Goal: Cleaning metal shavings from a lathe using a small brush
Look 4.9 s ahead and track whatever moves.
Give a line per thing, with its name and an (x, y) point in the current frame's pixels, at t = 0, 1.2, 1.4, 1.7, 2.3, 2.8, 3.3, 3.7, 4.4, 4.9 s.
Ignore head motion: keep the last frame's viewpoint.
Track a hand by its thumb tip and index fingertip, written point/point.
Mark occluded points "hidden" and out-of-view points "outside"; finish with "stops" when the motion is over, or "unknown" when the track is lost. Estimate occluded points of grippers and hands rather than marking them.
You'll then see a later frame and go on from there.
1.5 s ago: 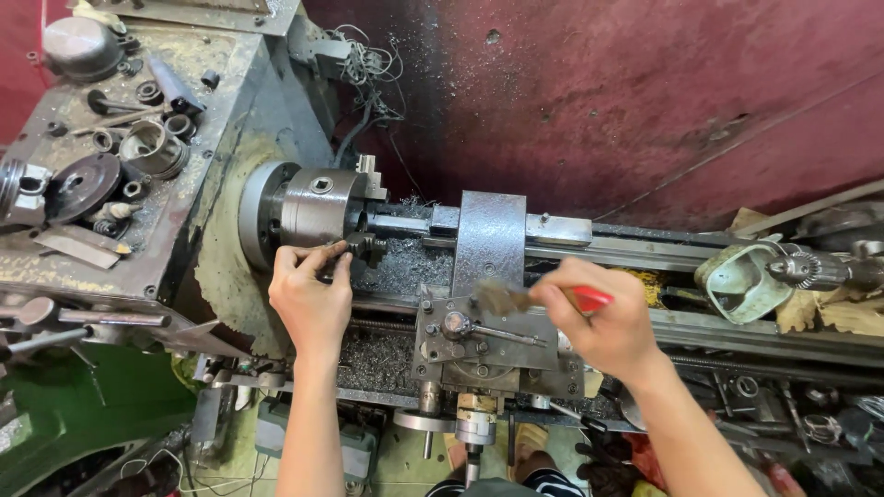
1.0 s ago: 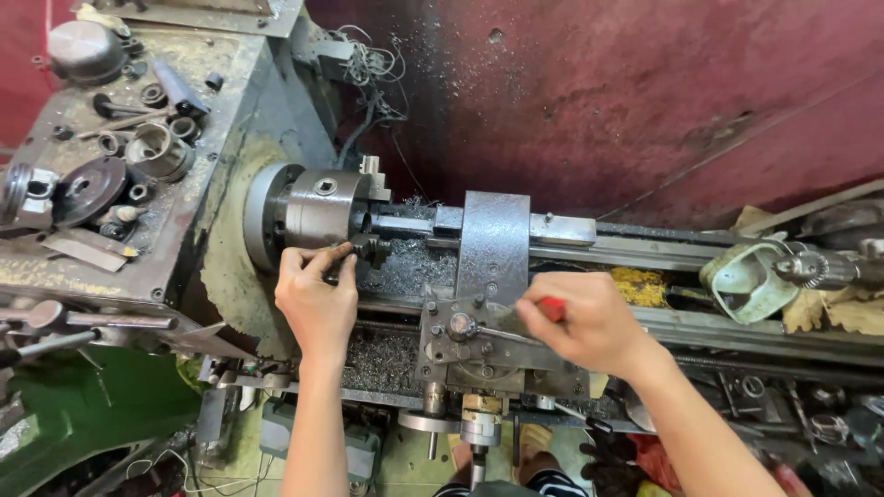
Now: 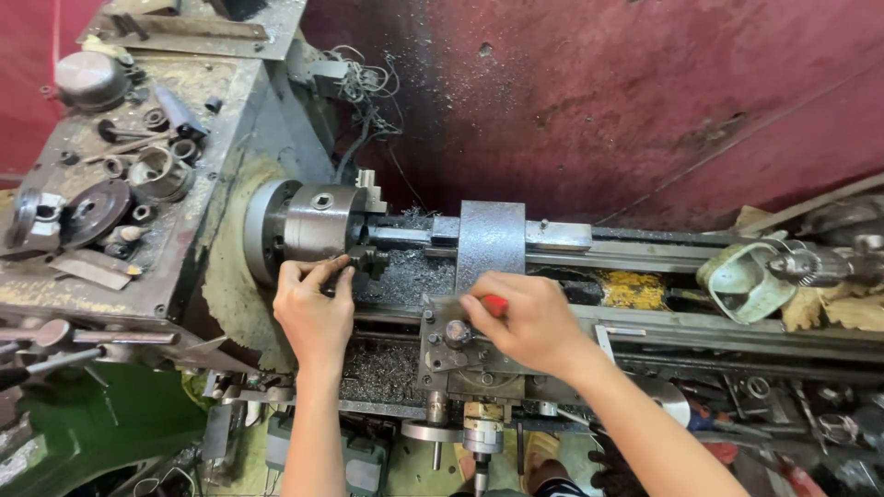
small paintbrush with red-tipped handle: (489, 304) (427, 299) (443, 289) (442, 272) (441, 298) (461, 294) (451, 311) (458, 304) (483, 272) (473, 282)
left hand: (346, 271)/(343, 261) (347, 270)/(344, 262) (347, 270)/(343, 261) (349, 271)/(344, 262) (348, 271)/(344, 262) (460, 381)/(422, 304) (449, 365)/(425, 313) (434, 347)/(422, 315) (432, 326)/(432, 309) (431, 315)/(428, 314)
right hand: (466, 301)/(478, 312) (409, 291)/(432, 314) (418, 284)/(443, 306) (419, 269)/(445, 289) (414, 294)/(439, 317) (441, 282)/(457, 302) (446, 322)/(451, 311) (457, 312)/(458, 305) (476, 269)/(479, 267) (465, 272)/(467, 273)

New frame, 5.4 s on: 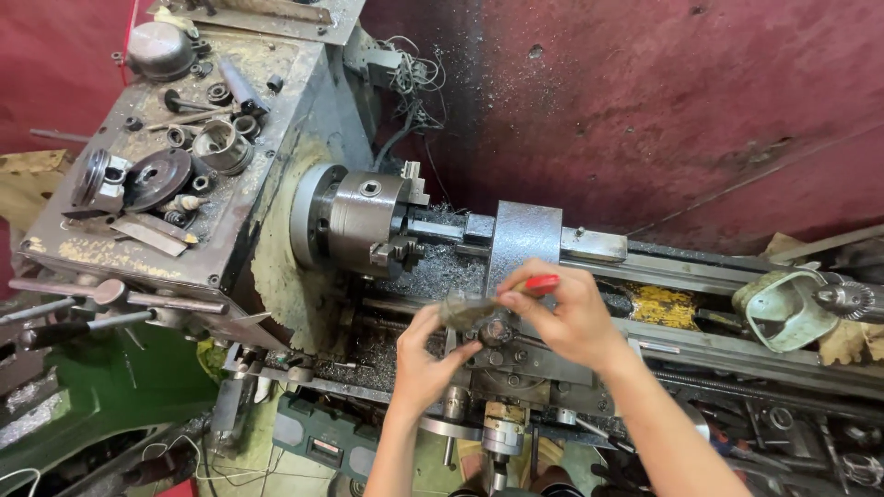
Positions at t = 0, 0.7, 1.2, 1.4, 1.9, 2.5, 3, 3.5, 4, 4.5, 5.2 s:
small paintbrush with red-tipped handle: (500, 297) (497, 299) (481, 307) (489, 312) (510, 293) (512, 295) (532, 299) (530, 376) (507, 388) (513, 401) (508, 397)
left hand: (480, 343)/(466, 304) (478, 344)/(466, 306) (481, 372)/(458, 311) (480, 371)/(457, 309) (473, 350)/(464, 326) (476, 339)/(463, 305) (474, 340)/(464, 307) (449, 324)/(463, 308) stops
right hand: (502, 296)/(500, 294) (493, 306)/(494, 303) (466, 320)/(477, 311) (474, 328)/(490, 316) (503, 298)/(512, 295) (510, 290)/(515, 293) (530, 295)/(530, 298) (513, 386)/(516, 376) (486, 387)/(497, 380) (488, 399)/(509, 399) (484, 387)/(502, 388)

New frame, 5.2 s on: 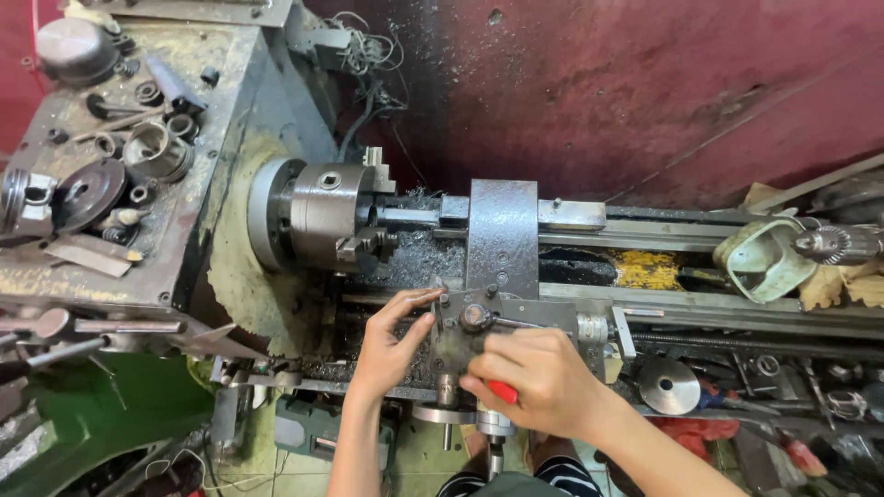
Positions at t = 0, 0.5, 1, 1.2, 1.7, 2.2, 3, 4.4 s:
small paintbrush with red-tipped handle: (488, 385) (496, 374) (491, 372) (476, 365) (520, 280) (515, 294) (520, 295) (565, 298)
left hand: (432, 314)/(443, 297) (433, 315)/(443, 296) (431, 314)/(441, 294) (431, 315)/(442, 293) (432, 316)/(442, 297) (432, 315)/(442, 296) (431, 314)/(441, 297) (453, 332)/(444, 295)
right hand: (462, 377)/(481, 376) (475, 373)/(492, 376) (470, 373)/(486, 374) (459, 370)/(473, 365) (513, 277)/(513, 282) (512, 286)/(510, 294) (509, 286)/(511, 299) (573, 281)/(562, 291)

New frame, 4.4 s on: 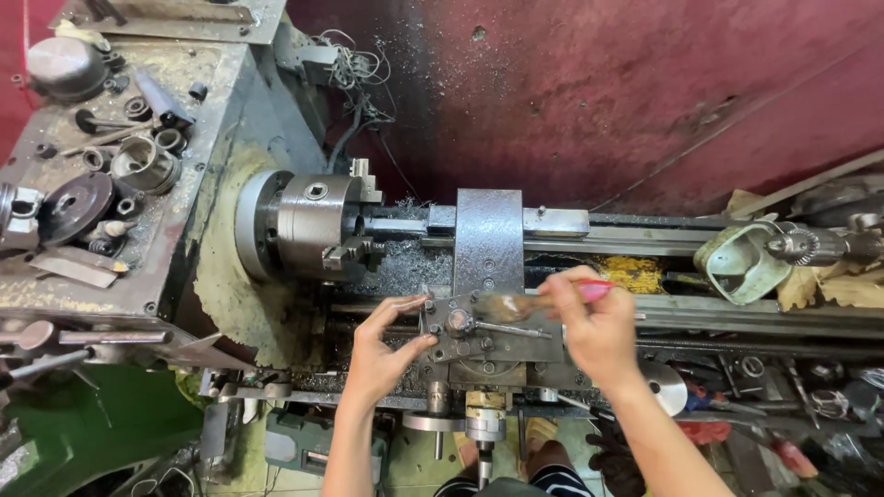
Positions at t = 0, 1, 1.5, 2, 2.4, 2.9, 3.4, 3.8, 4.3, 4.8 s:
small paintbrush with red-tipped handle: (544, 300) (566, 339) (587, 331) (601, 311) (622, 308) (607, 342) (555, 350) (553, 345) (550, 349) (455, 406)
right hand: (552, 283)/(542, 294) (577, 343)/(569, 334) (599, 321)/(586, 323) (614, 297)/(601, 309) (631, 296)/(624, 305) (619, 330)/(603, 341) (561, 334)/(550, 347) (554, 334)/(542, 348) (552, 341)/(539, 348) (451, 425)/(450, 407)

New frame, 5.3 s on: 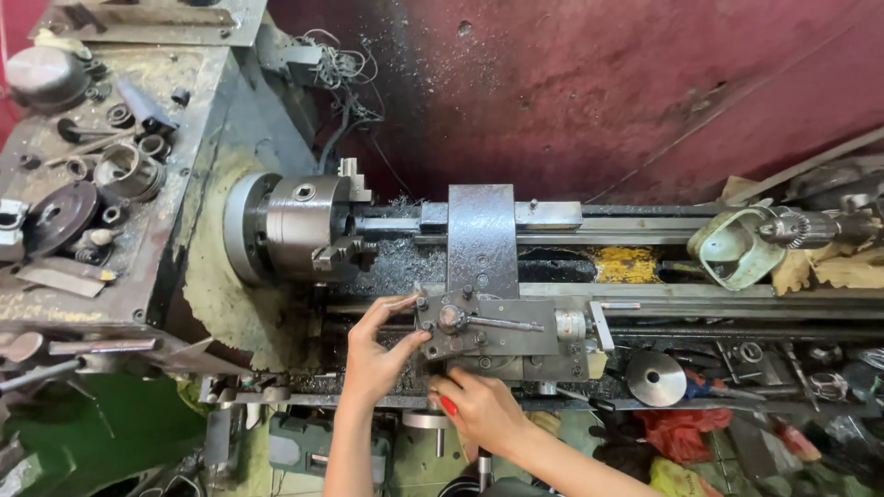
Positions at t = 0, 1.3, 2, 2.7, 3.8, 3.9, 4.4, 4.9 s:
small paintbrush with red-tipped handle: (443, 396) (425, 431) (432, 404) (573, 403) (524, 411) (488, 402) (579, 387) (585, 376)
right hand: (434, 396)/(430, 382) (416, 441)/(420, 430) (431, 411)/(421, 398) (572, 416)/(568, 404) (516, 420)/(514, 413) (491, 420)/(482, 408) (576, 392)/(571, 384) (599, 368)/(589, 367)

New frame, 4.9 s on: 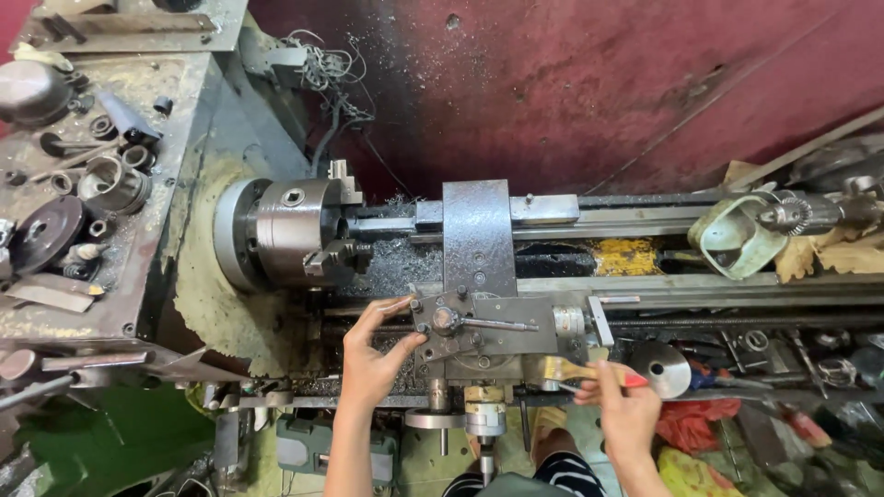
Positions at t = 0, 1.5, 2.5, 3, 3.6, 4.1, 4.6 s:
small paintbrush with red-tipped handle: (586, 373) (594, 376) (605, 393) (597, 378) (614, 376) (629, 365) (643, 357)
right hand: (600, 364)/(590, 363) (605, 383)/(599, 370) (617, 394)/(607, 393) (597, 375)/(591, 369) (614, 380)/(609, 369) (627, 369)/(625, 354) (643, 361)/(642, 349)

